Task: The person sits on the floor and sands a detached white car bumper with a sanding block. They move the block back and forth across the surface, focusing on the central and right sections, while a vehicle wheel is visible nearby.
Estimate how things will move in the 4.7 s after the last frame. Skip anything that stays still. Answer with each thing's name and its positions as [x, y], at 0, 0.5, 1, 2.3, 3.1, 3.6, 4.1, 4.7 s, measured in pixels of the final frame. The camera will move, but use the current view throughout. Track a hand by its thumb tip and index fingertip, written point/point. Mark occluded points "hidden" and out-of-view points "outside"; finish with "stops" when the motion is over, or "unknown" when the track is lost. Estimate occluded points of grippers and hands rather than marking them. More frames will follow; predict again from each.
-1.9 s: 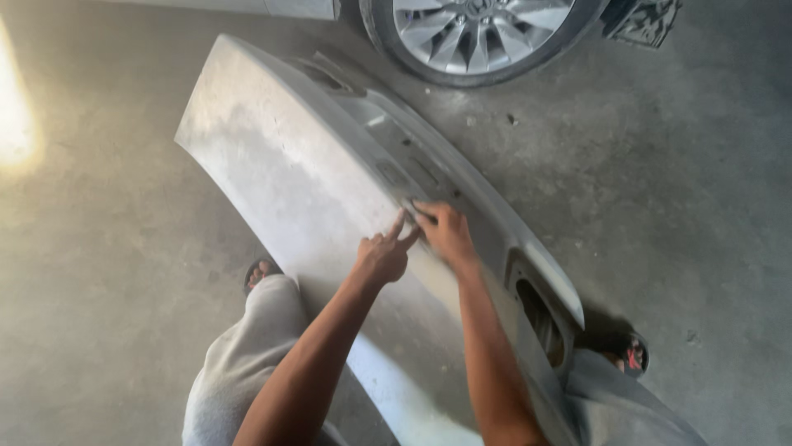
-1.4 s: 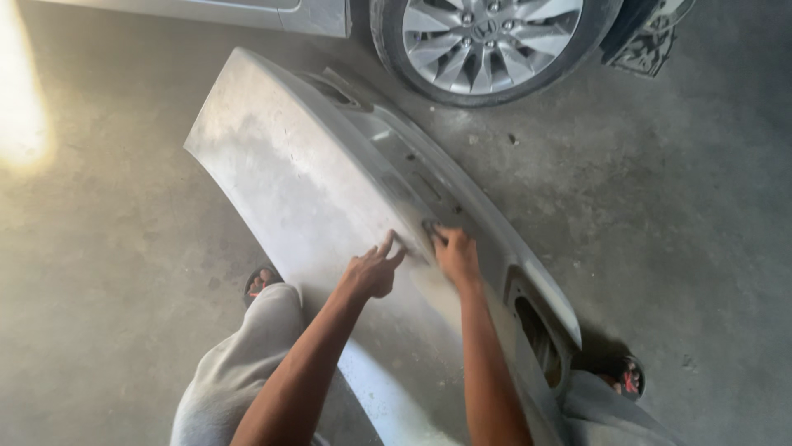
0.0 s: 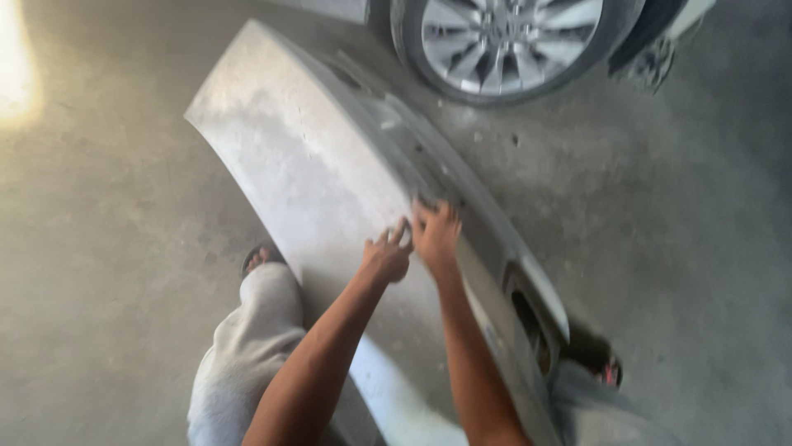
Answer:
small gray sanding block: [427, 206] [440, 215] [437, 213] [452, 223] [434, 200] [432, 202] [434, 196] [434, 192]
left hand: [398, 259]/[414, 237] [395, 261]/[418, 237] [396, 258]/[418, 232] [403, 259]/[424, 236] [408, 254]/[427, 226] [410, 259]/[430, 230] stops
right hand: [422, 222]/[426, 206] [434, 216]/[438, 203] [433, 224]/[437, 215] [444, 230]/[448, 213] [436, 212]/[439, 207] [427, 213]/[430, 196] [431, 199]/[435, 188] [427, 193]/[432, 181]

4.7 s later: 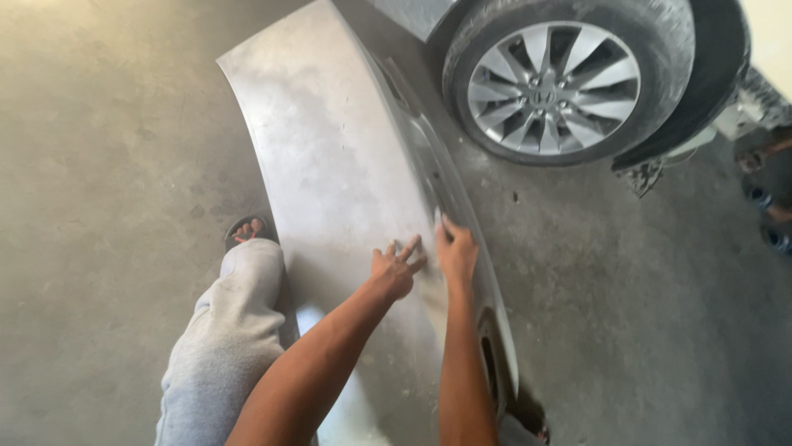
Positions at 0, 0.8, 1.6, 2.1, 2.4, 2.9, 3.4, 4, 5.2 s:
small gray sanding block: [441, 223] [436, 217] [439, 247] [433, 234] [427, 227] [414, 234] [421, 230] [428, 226] [430, 231]
left hand: [403, 275]/[428, 257] [401, 273]/[426, 254] [383, 277]/[416, 260] [364, 274]/[404, 256] [361, 282]/[400, 255] stops
right hand: [435, 222]/[442, 212] [437, 228]/[442, 219] [436, 250]/[443, 236] [427, 237]/[435, 235] [419, 231]/[424, 224] [414, 235]/[419, 226] [415, 233]/[419, 233] [417, 231]/[424, 224] [430, 245]/[431, 228]

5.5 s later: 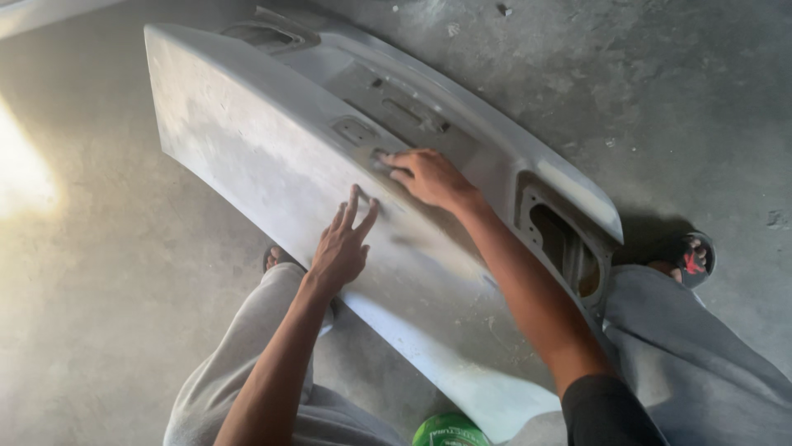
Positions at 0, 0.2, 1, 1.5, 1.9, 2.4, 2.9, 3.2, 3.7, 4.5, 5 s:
small gray sanding block: [384, 160] [411, 176] [390, 155] [380, 177] [382, 183] [414, 170] [366, 161] [361, 166] [387, 162] [350, 151] [396, 168]
left hand: [365, 247]/[377, 199] [366, 249]/[378, 199] [364, 234]/[374, 204] [351, 199]/[354, 193] [334, 190]/[340, 160] [328, 206]/[345, 168] [323, 207]/[339, 170] [323, 207]/[339, 172] [324, 204]/[341, 169] [325, 208]/[341, 174] [325, 211]/[344, 169]
right hand: [392, 176]/[382, 162] [422, 190]/[424, 182] [397, 171]/[397, 158] [383, 190]/[395, 185] [393, 198]/[389, 178] [423, 186]/[412, 167] [376, 175]/[367, 154] [377, 174]/[374, 166] [392, 176]/[395, 182] [363, 167]/[359, 157] [404, 180]/[410, 182]

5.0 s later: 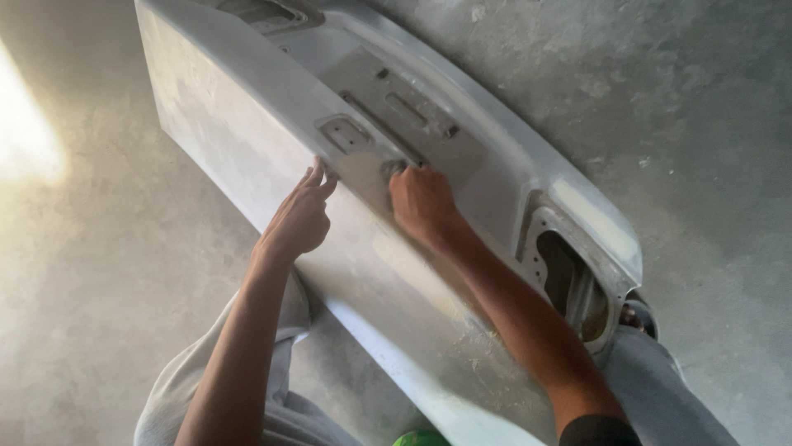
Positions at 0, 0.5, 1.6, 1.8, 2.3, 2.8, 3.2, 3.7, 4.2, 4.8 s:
small gray sanding block: [395, 171] [385, 162] [741, 248] [753, 238] [756, 243] [481, 269] [446, 239] [458, 220] [434, 217] [432, 224]
left hand: [309, 216]/[334, 171] [311, 216]/[338, 169] [422, 187]/[372, 140] [438, 207]/[389, 159] [496, 262]/[442, 210] [387, 226]/[404, 200] [360, 210]/[349, 178] [360, 224]/[355, 185] stops
right hand: [402, 186]/[409, 187] [393, 183]/[393, 173] [730, 238]/[745, 230] [755, 232]/[767, 230] [750, 254]/[758, 223] [485, 294]/[477, 257] [456, 255]/[454, 234] [454, 247]/[458, 229] [451, 245]/[448, 228] [458, 244]/[451, 227]

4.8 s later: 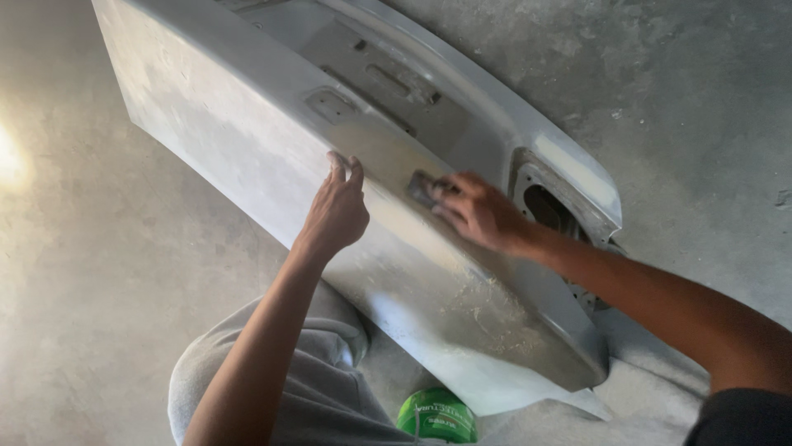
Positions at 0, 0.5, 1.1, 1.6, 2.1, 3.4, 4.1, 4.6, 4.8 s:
small gray sanding block: [426, 190] [444, 200] [445, 193] [430, 158] [394, 162] [390, 122] [406, 150] [425, 144] [438, 142]
left hand: [353, 197]/[350, 158] [350, 195]/[351, 153] [348, 199]/[352, 155] [350, 202]/[352, 157] [351, 203]/[352, 156] [377, 189]/[369, 149] [378, 199]/[378, 187] [383, 198]/[384, 193] [384, 196]/[386, 191]
right hand: [452, 206]/[444, 191] [451, 212]/[447, 195] [451, 207]/[442, 189] [446, 188]/[438, 173] [419, 175]/[408, 159] [392, 134]/[391, 116] [424, 159]/[417, 142] [437, 159]/[436, 139] [432, 162]/[433, 143]

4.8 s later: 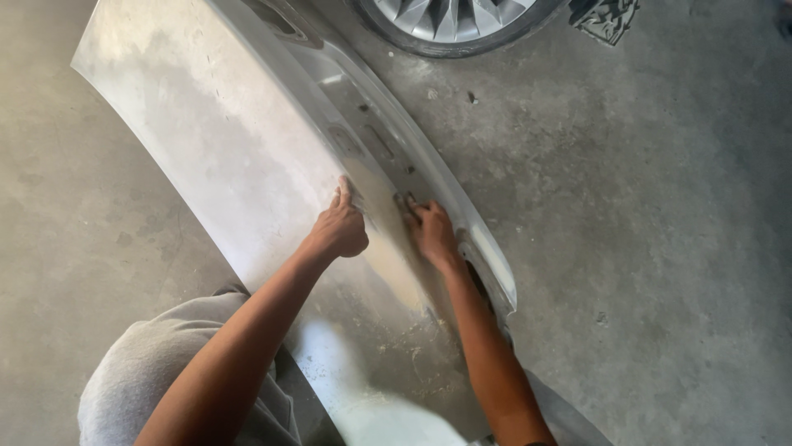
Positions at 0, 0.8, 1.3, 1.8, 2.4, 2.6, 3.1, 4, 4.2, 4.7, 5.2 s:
small gray sanding block: [407, 204] [384, 206] [388, 203] [416, 205] [414, 206] [388, 205] [394, 203] [401, 199] [401, 199] [416, 216] [418, 236]
left hand: [351, 234]/[350, 231] [355, 230]/[353, 221] [355, 229]/[355, 220] [353, 231]/[352, 230] [353, 231]/[353, 230] [354, 230]/[354, 226] [356, 230]/[356, 220] [348, 233]/[348, 226] [349, 233]/[347, 231] [352, 232]/[347, 220] [353, 234]/[350, 214]
right hand: [399, 219]/[401, 205] [396, 217]/[394, 200] [398, 218]/[398, 205] [406, 218]/[410, 204] [405, 218]/[411, 206] [400, 219]/[401, 205] [404, 219]/[402, 205] [395, 204]/[400, 195] [392, 201]/[399, 194] [402, 220]/[412, 214] [422, 232]/[414, 228]

